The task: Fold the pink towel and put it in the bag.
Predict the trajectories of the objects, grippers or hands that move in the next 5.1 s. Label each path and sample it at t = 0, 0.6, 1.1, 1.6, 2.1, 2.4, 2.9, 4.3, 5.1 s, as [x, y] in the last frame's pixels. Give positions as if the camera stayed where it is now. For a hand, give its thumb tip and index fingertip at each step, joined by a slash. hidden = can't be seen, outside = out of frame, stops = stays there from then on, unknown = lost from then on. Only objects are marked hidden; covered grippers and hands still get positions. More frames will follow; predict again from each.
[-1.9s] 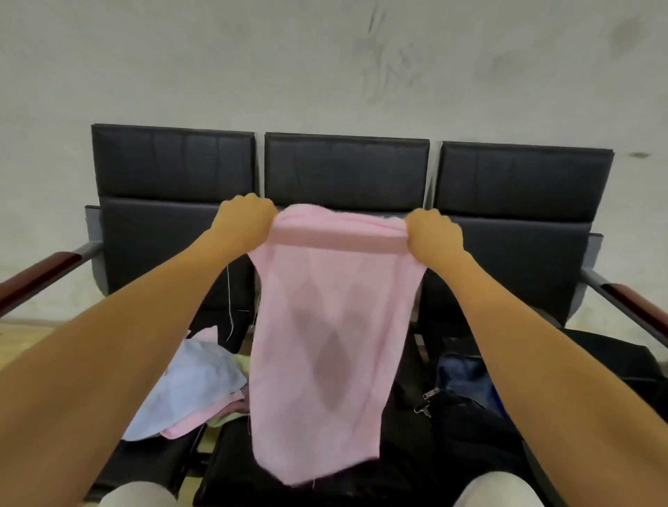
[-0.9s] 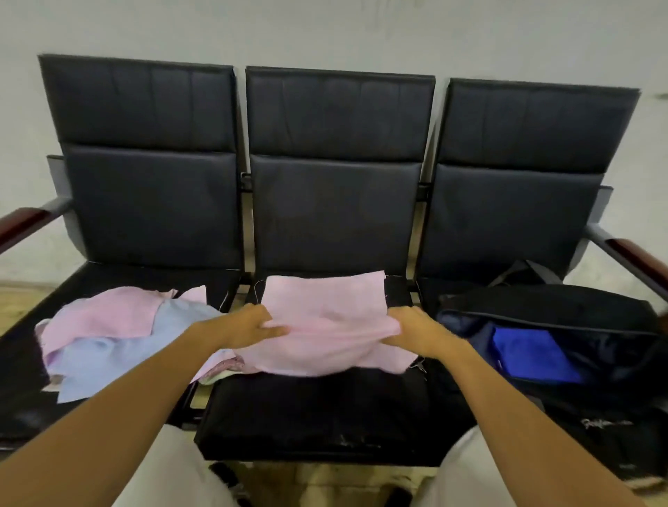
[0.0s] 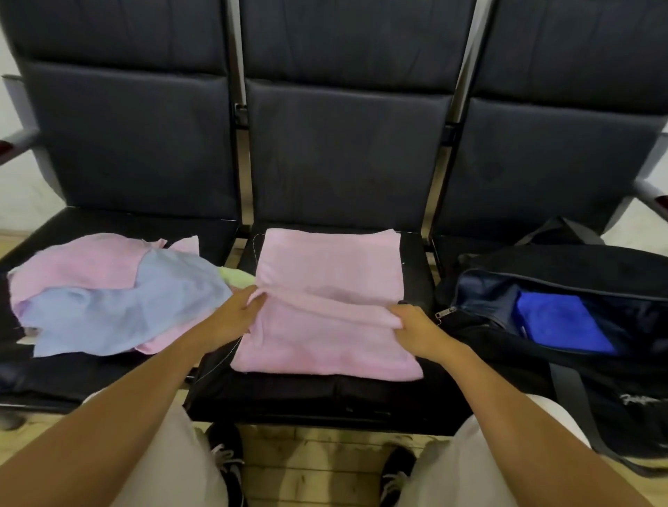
pink towel: [329, 305] [330, 314] [327, 334] [330, 346] [329, 341] [332, 339] [332, 339] [332, 332] [331, 328]
left hand: [267, 293]/[274, 296] [269, 381]/[257, 377] [255, 387]/[248, 383] [288, 321]/[281, 335] [264, 284]/[260, 283] [267, 265]/[263, 262] [266, 254]/[267, 254] [267, 259]/[268, 258] [262, 251]/[266, 247]
right hand: [403, 333]/[384, 329] [376, 382]/[383, 382] [379, 377]/[383, 372] [371, 348]/[380, 346] [396, 295]/[398, 290] [402, 278]/[402, 272] [402, 273]/[403, 265] [376, 278]/[384, 273] [379, 274]/[384, 273]

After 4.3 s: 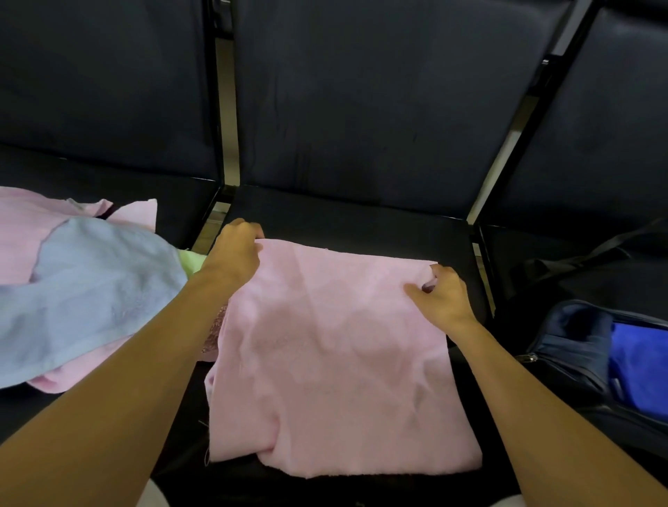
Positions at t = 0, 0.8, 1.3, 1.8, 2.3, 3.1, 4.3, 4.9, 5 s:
pink towel: [339, 358] [340, 357] [348, 307] [386, 288] [358, 296] [337, 302] [328, 316] [322, 309] [321, 310]
left hand: [253, 244]/[256, 242] [247, 233]/[253, 227] [221, 207]/[234, 186] [161, 116]/[165, 124] [102, 132]/[113, 109] [72, 129]/[72, 113] [146, 189]/[138, 196] [133, 175]/[129, 172] [128, 176]/[126, 175]
right hand: [407, 284]/[418, 277] [414, 282]/[423, 283] [482, 251]/[498, 269] [621, 245]/[630, 267] [613, 214]/[604, 219] [545, 228]/[540, 209] [524, 247]/[524, 231] [517, 250]/[513, 237] [513, 252]/[508, 237]

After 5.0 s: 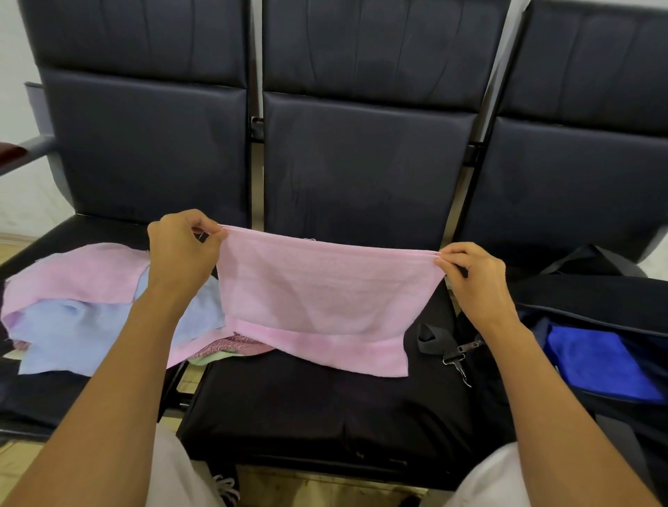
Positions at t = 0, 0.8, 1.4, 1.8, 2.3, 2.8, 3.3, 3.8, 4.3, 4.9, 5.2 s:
pink towel: [324, 301] [343, 286] [342, 249] [347, 310] [349, 309] [345, 330] [338, 336] [345, 310] [346, 285] [322, 305] [308, 291]
left hand: [221, 226]/[217, 226] [231, 213]/[236, 214] [202, 185]/[212, 183] [214, 195]/[218, 195] [289, 229]/[291, 233] [345, 245]/[341, 248] [334, 236]/[340, 256] [330, 273]/[319, 240] [301, 226]/[306, 230] [294, 209]/[312, 216] [286, 212]/[286, 224]
right hand: [441, 263]/[439, 255] [471, 237]/[461, 233] [490, 226]/[483, 216] [485, 226]/[477, 256] [424, 239]/[424, 272] [356, 250]/[348, 261] [329, 268]/[334, 260] [375, 245]/[363, 234] [402, 231]/[392, 231] [382, 238]/[365, 245] [344, 288]/[328, 283]

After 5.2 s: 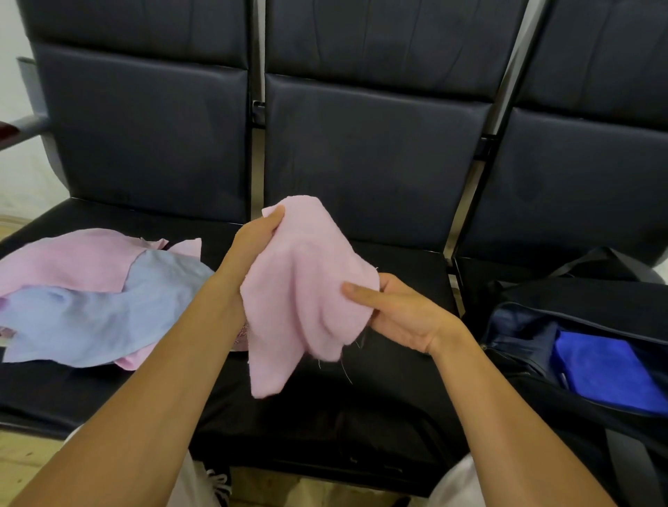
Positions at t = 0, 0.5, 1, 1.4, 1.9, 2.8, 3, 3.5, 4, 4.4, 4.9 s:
pink towel: [305, 287] [357, 312] [348, 297] [340, 320] [373, 296] [354, 277] [343, 280] [335, 272] [332, 272] [341, 285] [348, 280]
left hand: [284, 202]/[284, 214] [322, 241]/[341, 254] [323, 256]/[329, 253] [318, 254]/[322, 261] [306, 260]/[316, 257] [300, 237]/[305, 221] [292, 226]/[303, 215] [291, 232]/[293, 208] [281, 230]/[280, 207] [285, 234]/[286, 224] [304, 221]/[312, 229]
right hand: [344, 286]/[326, 280] [386, 244]/[377, 245] [382, 259]/[379, 245] [390, 265]/[383, 265] [408, 260]/[408, 265] [409, 261]/[402, 246] [405, 266]/[398, 250] [397, 265]/[395, 247] [389, 263]/[386, 246] [396, 254]/[384, 244] [404, 249]/[380, 250]

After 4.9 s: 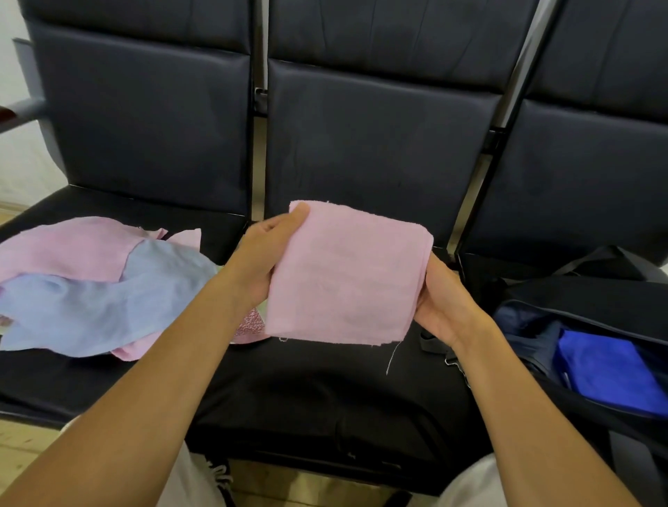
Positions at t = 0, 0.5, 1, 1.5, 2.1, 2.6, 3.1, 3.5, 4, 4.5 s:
pink towel: [350, 274] [357, 287] [353, 273] [367, 271] [367, 289] [385, 281] [485, 324] [574, 371] stops
left hand: [306, 212]/[314, 220] [327, 243]/[329, 249] [292, 201]/[339, 227] [317, 233]/[332, 237] [329, 259]/[337, 271] [359, 272]/[361, 252] [482, 332]/[480, 286] [592, 357]/[583, 338] [596, 365]/[585, 328] [599, 395]/[570, 333]
right hand: [408, 243]/[384, 244] [427, 233]/[384, 247] [413, 239]/[389, 241] [418, 239]/[396, 243] [403, 254]/[392, 265] [443, 268]/[431, 260] [577, 329]/[577, 305] outside/[651, 360] outside/[649, 346] outside/[656, 365]

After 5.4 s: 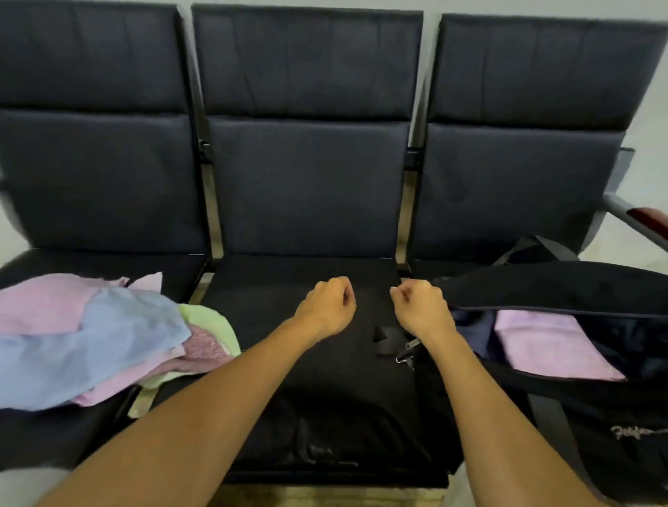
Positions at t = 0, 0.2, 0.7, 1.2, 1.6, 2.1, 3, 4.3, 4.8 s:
smaller pink towel: [44, 303] [44, 303] [44, 303] [44, 303] [44, 303] [44, 303] [194, 337] [307, 322] [299, 285]
left hand: [349, 299]/[353, 302] [269, 309]/[272, 313] [148, 356]/[146, 350] [141, 352]/[141, 340] [113, 342]/[116, 338] [77, 350]/[67, 319] [192, 278]/[201, 276] [231, 296]/[232, 304] [230, 261]/[228, 271]
right hand: [392, 286]/[393, 305] [315, 294]/[320, 314] [192, 335]/[196, 350] [150, 363]/[139, 355] [144, 340]/[142, 349] [126, 340]/[119, 329] [219, 308]/[214, 287] [363, 288]/[365, 305] [375, 256]/[369, 252]

